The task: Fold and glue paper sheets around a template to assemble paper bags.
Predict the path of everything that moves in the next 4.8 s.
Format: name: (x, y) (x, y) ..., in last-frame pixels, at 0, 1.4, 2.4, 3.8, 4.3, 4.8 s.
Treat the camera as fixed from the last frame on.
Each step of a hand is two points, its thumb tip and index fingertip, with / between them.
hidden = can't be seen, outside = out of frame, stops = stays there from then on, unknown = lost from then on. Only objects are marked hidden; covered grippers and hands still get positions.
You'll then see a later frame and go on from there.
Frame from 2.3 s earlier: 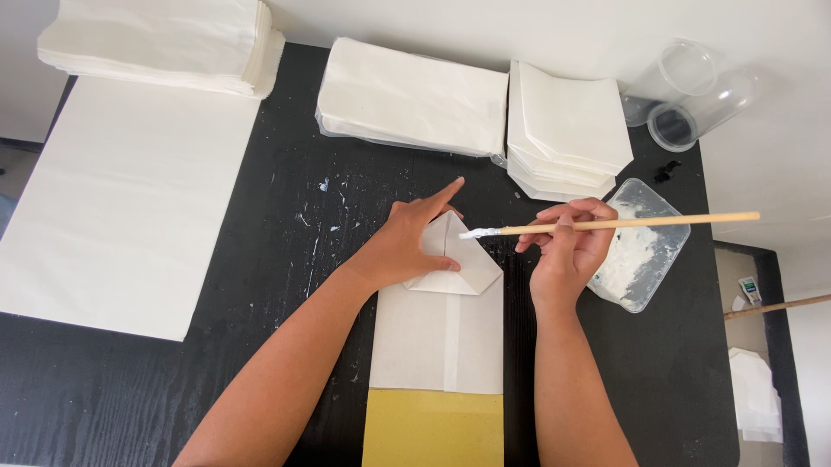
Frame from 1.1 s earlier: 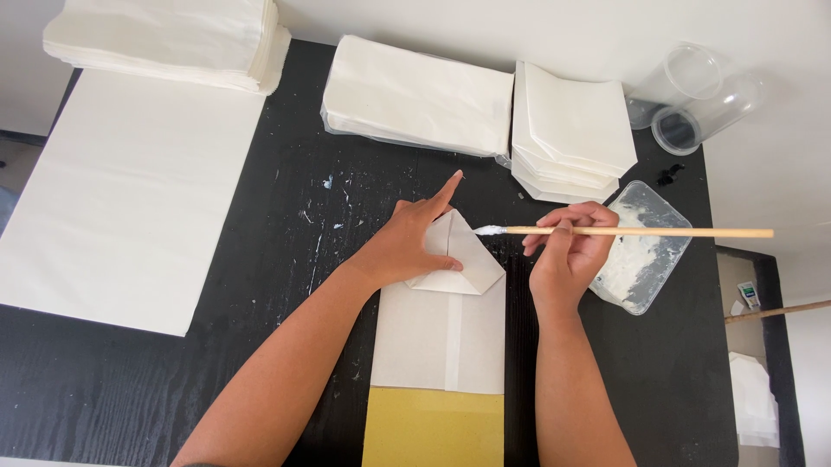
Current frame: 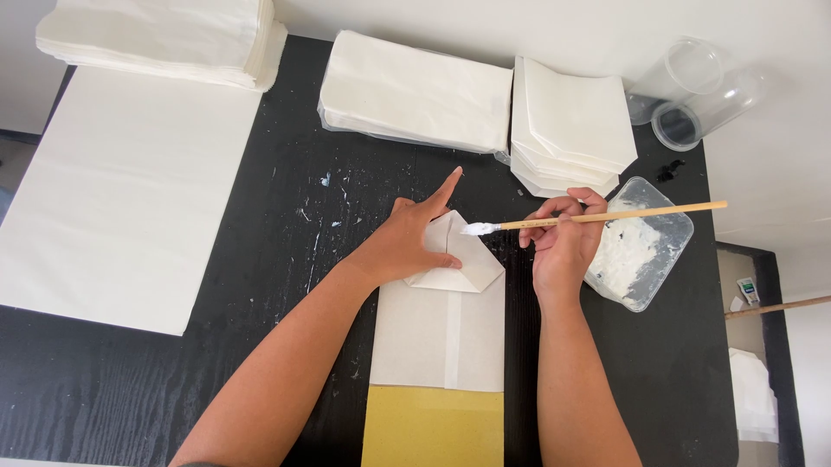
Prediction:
wooden glue brush: (595, 217) (576, 208) (618, 216) (722, 221) (749, 229) (729, 228)
white paper bag: (439, 315) (439, 315) (441, 315) (457, 320) (444, 320) (441, 320)
left hand: (462, 273)/(455, 172) (463, 272)/(454, 173) (466, 273)/(453, 172) (471, 254)/(454, 163) (448, 255)/(451, 205) (444, 280)/(446, 215)
right hand: (562, 214)/(575, 195) (552, 207)/(569, 191) (568, 216)/(587, 195) (707, 221)/(712, 215) (756, 236)/(786, 227) (440, 274)/(473, 218)

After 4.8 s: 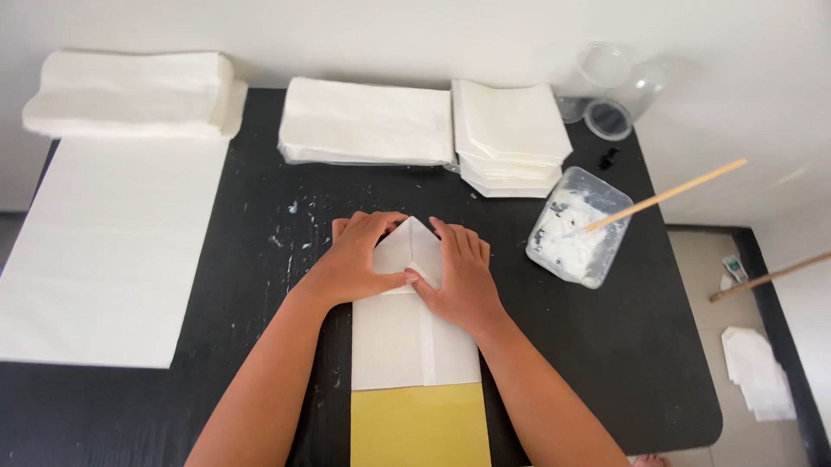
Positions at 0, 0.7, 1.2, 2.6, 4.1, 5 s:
white paper bag: (414, 318) (414, 315) (413, 314) (410, 305) stops
left hand: (411, 279)/(406, 221) (404, 279)/(404, 240) (404, 297)/(405, 258) (401, 278)/(393, 241) (396, 270)/(396, 241) (392, 266)/(390, 243)
right hand: (409, 276)/(432, 221) (420, 295)/(430, 232) (418, 290)/(415, 251) (421, 276)/(420, 253) (420, 275)/(431, 230) (422, 275)/(424, 246)

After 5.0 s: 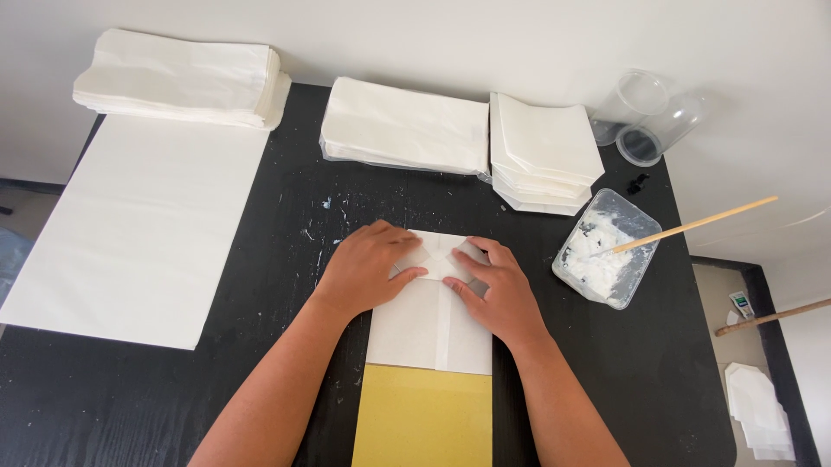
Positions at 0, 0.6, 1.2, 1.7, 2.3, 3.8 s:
left hand: (421, 270)/(419, 246) (431, 277)/(433, 245) (424, 277)/(422, 253) (428, 281)/(431, 264) (414, 263)/(402, 230) (435, 284)/(432, 246)

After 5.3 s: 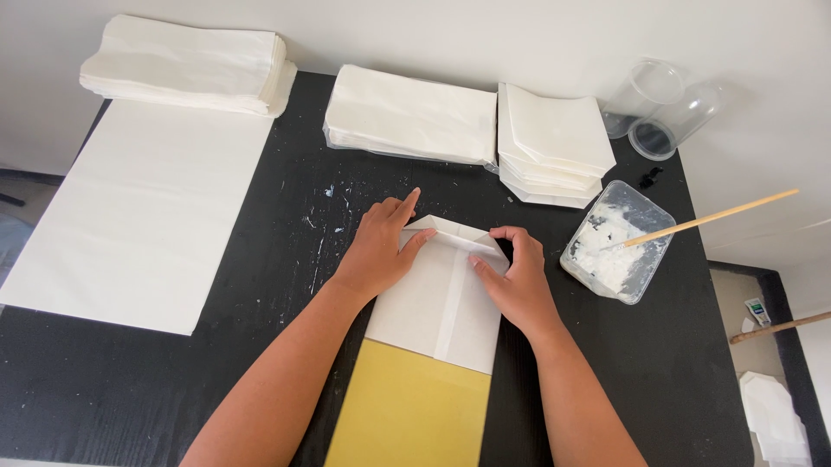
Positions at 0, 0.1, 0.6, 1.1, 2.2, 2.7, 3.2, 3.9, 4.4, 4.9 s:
white paper bag: (438, 292) (443, 294) (436, 305) (439, 338) (491, 219) (549, 220) (638, 194) (558, 129) stops
yellow cardboard template: (418, 383) (428, 387) (408, 396) (391, 438) (370, 215) (384, 212) (320, 107) (351, 150) (363, 157) (370, 162)
left hand: (430, 232)/(416, 191) (432, 233)/(419, 199) (433, 242)/(421, 214) (459, 271)/(456, 236) (306, 216)/(305, 213) (285, 216)/(286, 205) (243, 186)/(234, 176) (300, 196)/(300, 195) (311, 198)/(311, 198) (316, 199)/(321, 201)
right hand: (474, 267)/(492, 243) (473, 261)/(491, 234) (471, 270)/(496, 241) (470, 269)/(472, 250) (577, 235)/(567, 242) (637, 245)/(626, 250) (691, 267)/(698, 254) (558, 158)/(589, 142) (551, 162)/(583, 159) (562, 161)/(567, 141)

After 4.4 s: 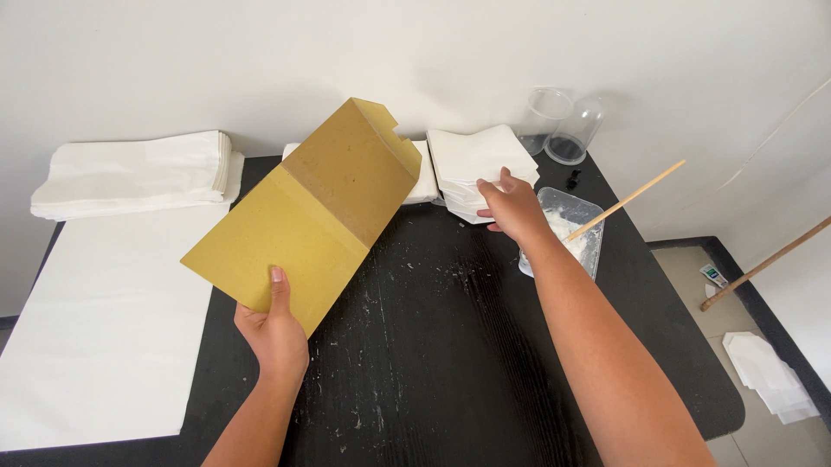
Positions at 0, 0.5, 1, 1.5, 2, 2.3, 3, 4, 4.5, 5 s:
yellow cardboard template: (316, 215) (324, 217) (327, 221) (343, 297) (375, 325) (379, 319) stops
flat white paper sheet: (110, 324) (110, 324) (110, 324) (110, 324) (110, 324) (110, 324) (78, 340) (81, 332) (51, 336) (51, 324)
left hand: (276, 263)/(276, 263) (280, 262)/(286, 263) (272, 278)/(282, 272) (354, 381)/(334, 343) (216, 448)/(234, 456) (160, 442)/(155, 399) (123, 408)/(118, 375) (93, 387)/(76, 395) (150, 393)/(135, 373) (133, 371)/(133, 373)
right hand: (480, 182)/(508, 174) (491, 179)/(491, 163) (430, 277)/(416, 266) (437, 271)/(425, 254) (398, 341)/(385, 288) (407, 346)/(389, 295) (406, 347)/(389, 294) (426, 335)/(404, 281) (208, 234)/(202, 216) (216, 192)/(199, 206)

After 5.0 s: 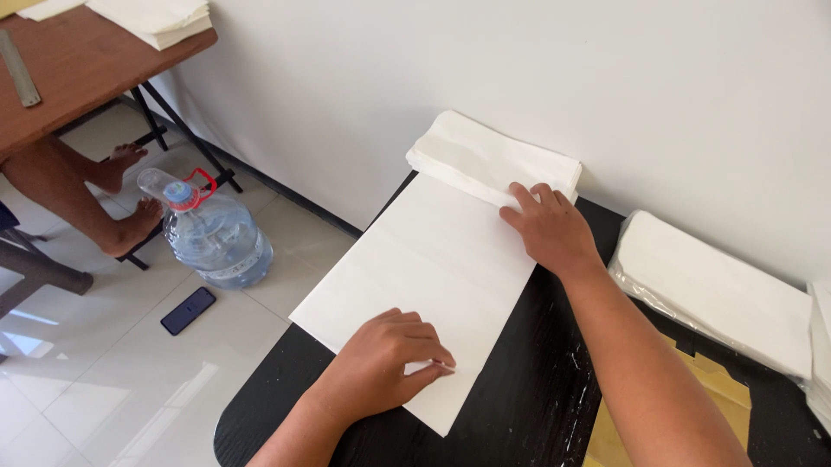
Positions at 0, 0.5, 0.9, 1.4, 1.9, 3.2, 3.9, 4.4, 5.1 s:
yellow cardboard template: (701, 396) (701, 396) (701, 396) (701, 396) (701, 396) (701, 396) (623, 375) (586, 365) (408, 298)
flat white paper sheet: (422, 283) (423, 280) (404, 267) (446, 332) outside (697, 441) (687, 436) (673, 419) (662, 436)
left hand: (453, 370)/(451, 370) (427, 339)/(447, 348) (414, 336)/(413, 337) (352, 459)/(356, 443) outside (632, 315)/(618, 337) (807, 358)/(805, 343) (601, 319)/(606, 313) (435, 258)/(442, 211)
right hand: (545, 218)/(520, 221) (542, 212)/(520, 212) (513, 240)/(501, 215) (636, 330)/(606, 313) outside outside/(757, 438) outside/(752, 432) outside/(752, 436) outside/(762, 435)

